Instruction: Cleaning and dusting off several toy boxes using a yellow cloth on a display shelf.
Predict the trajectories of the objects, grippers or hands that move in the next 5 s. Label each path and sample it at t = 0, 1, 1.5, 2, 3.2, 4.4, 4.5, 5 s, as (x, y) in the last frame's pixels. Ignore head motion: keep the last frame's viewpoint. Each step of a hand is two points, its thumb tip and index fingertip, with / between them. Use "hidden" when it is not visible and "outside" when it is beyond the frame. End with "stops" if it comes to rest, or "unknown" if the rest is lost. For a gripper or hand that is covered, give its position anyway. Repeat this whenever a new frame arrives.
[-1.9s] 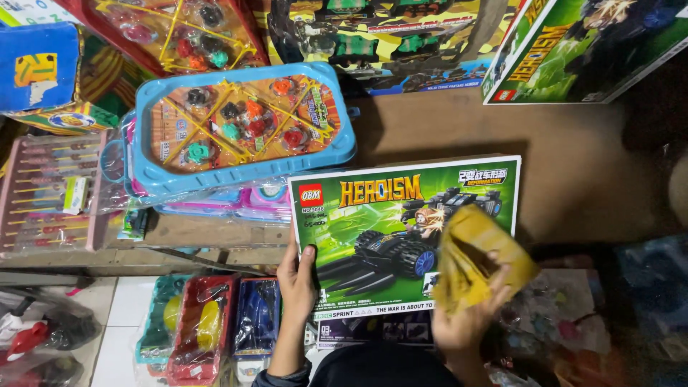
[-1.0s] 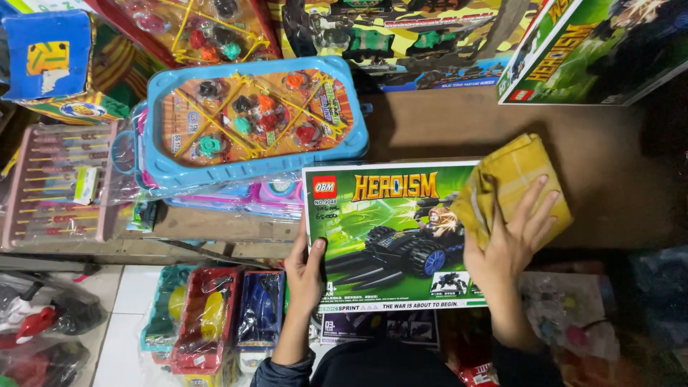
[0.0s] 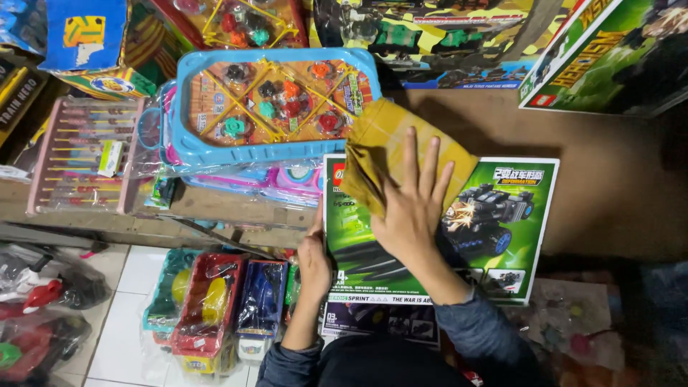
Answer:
yellow cloth: (406, 161) (404, 279) (367, 303) (417, 280) (489, 256) (391, 210) (421, 164) (361, 253)
left hand: (312, 234)/(324, 202) (329, 225)/(327, 199) (324, 225)/(327, 201) (324, 225)/(322, 199) (321, 224)/(319, 197) (309, 226)/(320, 199) (303, 229)/(320, 201) (313, 230)/(326, 221)
right hand: (373, 193)/(368, 152) (397, 317)/(371, 275) (365, 334)/(342, 290) (399, 323)/(382, 273) (457, 273)/(479, 241) (396, 256)/(362, 207) (395, 200)/(388, 155) (357, 288)/(329, 250)

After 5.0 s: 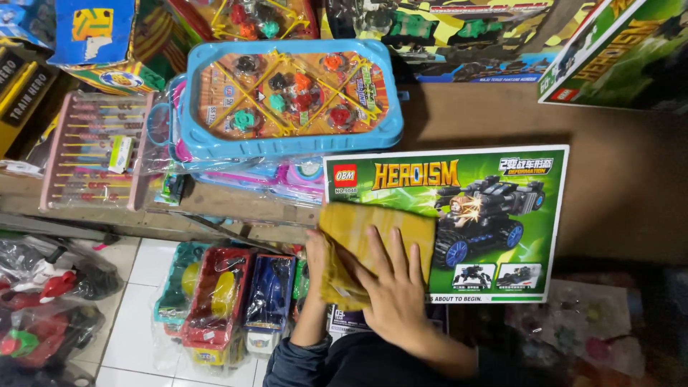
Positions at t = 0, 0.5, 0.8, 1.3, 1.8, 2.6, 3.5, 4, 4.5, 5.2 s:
green Heroism toy box: (443, 227) (460, 236) (459, 222) (450, 225) (452, 226) (452, 228) (447, 231) (452, 224) stops
yellow cloth: (374, 253) (394, 300) (387, 298) (408, 295) (544, 264) (516, 227) (460, 202) (394, 187) (391, 295) (471, 277)
left hand: (324, 228)/(338, 218) (341, 221)/(329, 198) (334, 217)/(328, 190) (331, 219)/(331, 194) (333, 219)/(334, 195) (335, 218)/(333, 195) (323, 218)/(329, 194) (315, 226)/(327, 203) (339, 218)/(336, 196) (340, 218)/(337, 196)
right hand: (369, 287)/(341, 249) (384, 338)/(366, 290) (387, 326)/(366, 283) (391, 342)/(388, 288) (486, 288)/(531, 268) (464, 259)/(468, 228) (424, 251)/(415, 204) (376, 222)/(356, 180) (386, 321)/(373, 283) (441, 305)/(469, 287)

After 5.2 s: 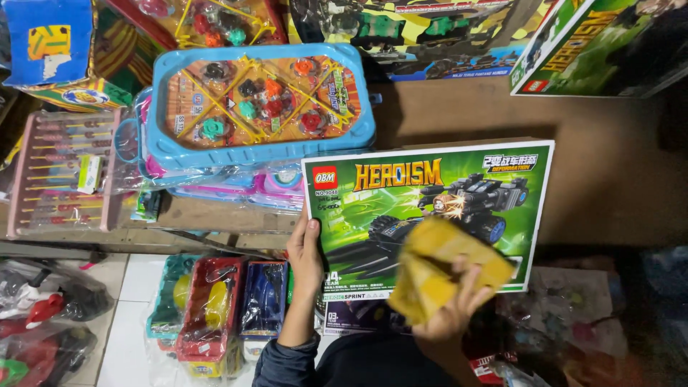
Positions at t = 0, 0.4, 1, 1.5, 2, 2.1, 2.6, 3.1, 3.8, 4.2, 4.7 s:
yellow cloth: (447, 270) (428, 272) (520, 171) (401, 230) (374, 165) (353, 230) (396, 296) (517, 241) (498, 207) (510, 188) (494, 165)
left hand: (314, 221)/(311, 199) (313, 222)/(309, 201) (312, 223)/(306, 201) (311, 224)/(307, 202) (283, 227)/(306, 198) (291, 229)/(310, 206) (315, 224)/(305, 195) stops
right hand: (421, 300)/(446, 280) (414, 300)/(429, 259) (471, 204)/(534, 170) (412, 256)/(388, 214) (347, 203)/(335, 159) (348, 261)/(320, 227) (392, 317)/(381, 287) (482, 268)/(508, 242) (457, 240)/(476, 196) (456, 236)/(464, 189) (442, 198)/(457, 164)

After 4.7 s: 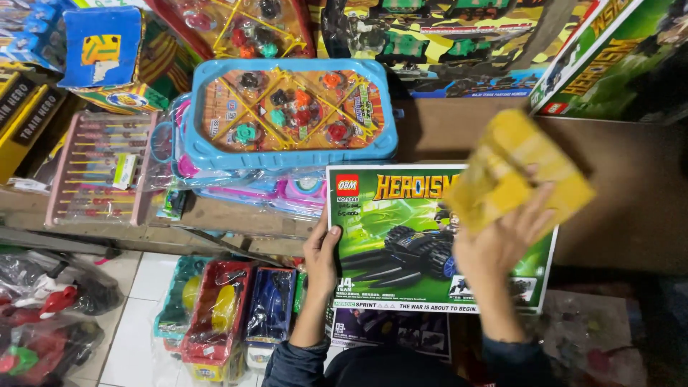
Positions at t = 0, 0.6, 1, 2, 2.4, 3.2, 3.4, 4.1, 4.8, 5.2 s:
yellow cloth: (518, 177) (369, 248) (381, 307) (525, 254) (542, 217) (419, 195) (377, 208) (500, 282) (586, 209) (581, 209)
left hand: (338, 228)/(330, 204) (319, 237)/(333, 226) (342, 228)/(337, 204) (339, 225)/(334, 201) (340, 228)/(334, 204) (312, 223)/(331, 204) (302, 223)/(328, 205) (337, 225)/(332, 206) (358, 234)/(338, 202) (357, 231)/(334, 197)
right hand: (464, 208)/(481, 174) (361, 286)/(349, 256) (367, 326)/(353, 297) (465, 279)/(489, 249) (480, 255)/(506, 220) (405, 230)/(395, 197) (377, 249)/(338, 211) (452, 306)/(483, 272) (558, 236)/(555, 212) (560, 237)/(554, 220)

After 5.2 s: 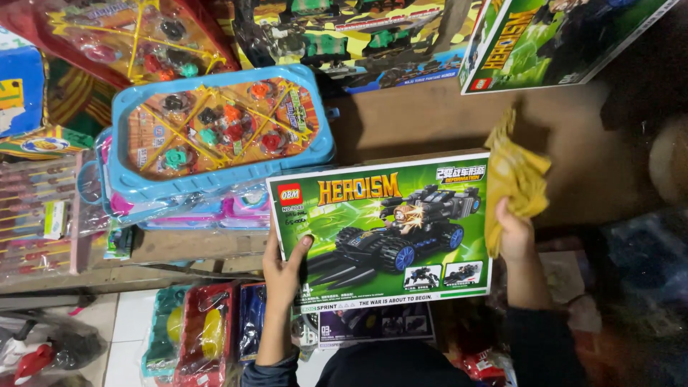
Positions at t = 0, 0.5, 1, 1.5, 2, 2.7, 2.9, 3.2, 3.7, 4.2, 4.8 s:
yellow cloth: (515, 177) (519, 168) (518, 236) (521, 182) (524, 171) (509, 281) (515, 214) (523, 184) (493, 215) (438, 203) (339, 244)
left hand: (308, 240)/(280, 210) (308, 237)/(279, 208) (306, 237)/(283, 210) (309, 238)/(282, 209) (311, 236)/(288, 209) (308, 235)/(282, 208) (308, 237)/(284, 209) (311, 237)/(286, 209) (311, 236)/(285, 207) (293, 232)/(286, 208) (289, 232)/(282, 209)
right hand: (502, 207)/(495, 192) (507, 195)/(497, 178) (503, 266)/(503, 253) (506, 215)/(500, 199) (509, 200)/(497, 191) (502, 282)/(506, 266) (501, 234)/(507, 210) (504, 206)/(503, 194) (472, 246)/(475, 227) (394, 237)/(395, 202) (332, 282)/(304, 243)

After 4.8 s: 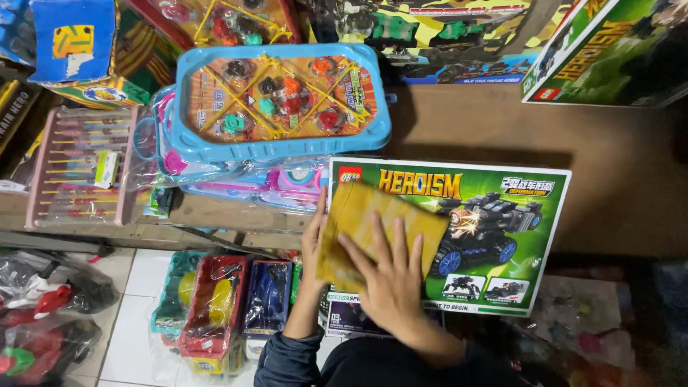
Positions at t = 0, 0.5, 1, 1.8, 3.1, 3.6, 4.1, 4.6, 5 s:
green Heroism toy box: (439, 235) (440, 240) (489, 240) (532, 251) (514, 246) (509, 250) (523, 260) (522, 242) (516, 244)
yellow cloth: (380, 239) (438, 289) (631, 331) (640, 300) (400, 303) (494, 294) outside (589, 257) (516, 261)
left hand: (327, 218)/(322, 192) (328, 218)/(328, 194) (333, 248)/(331, 214) (365, 265)/(359, 218) (345, 245)/(352, 216) (354, 270)/(349, 216) (370, 278)/(368, 227) (361, 263)/(354, 213) (363, 263)/(357, 212)
right hand: (366, 275)/(345, 232) (429, 302)/(432, 279) (590, 339)/(588, 330) (571, 337)/(659, 333) (400, 350)/(382, 300) (482, 330)/(513, 297) (629, 310)/outside (491, 306)/(555, 269) (492, 311)/(518, 282)

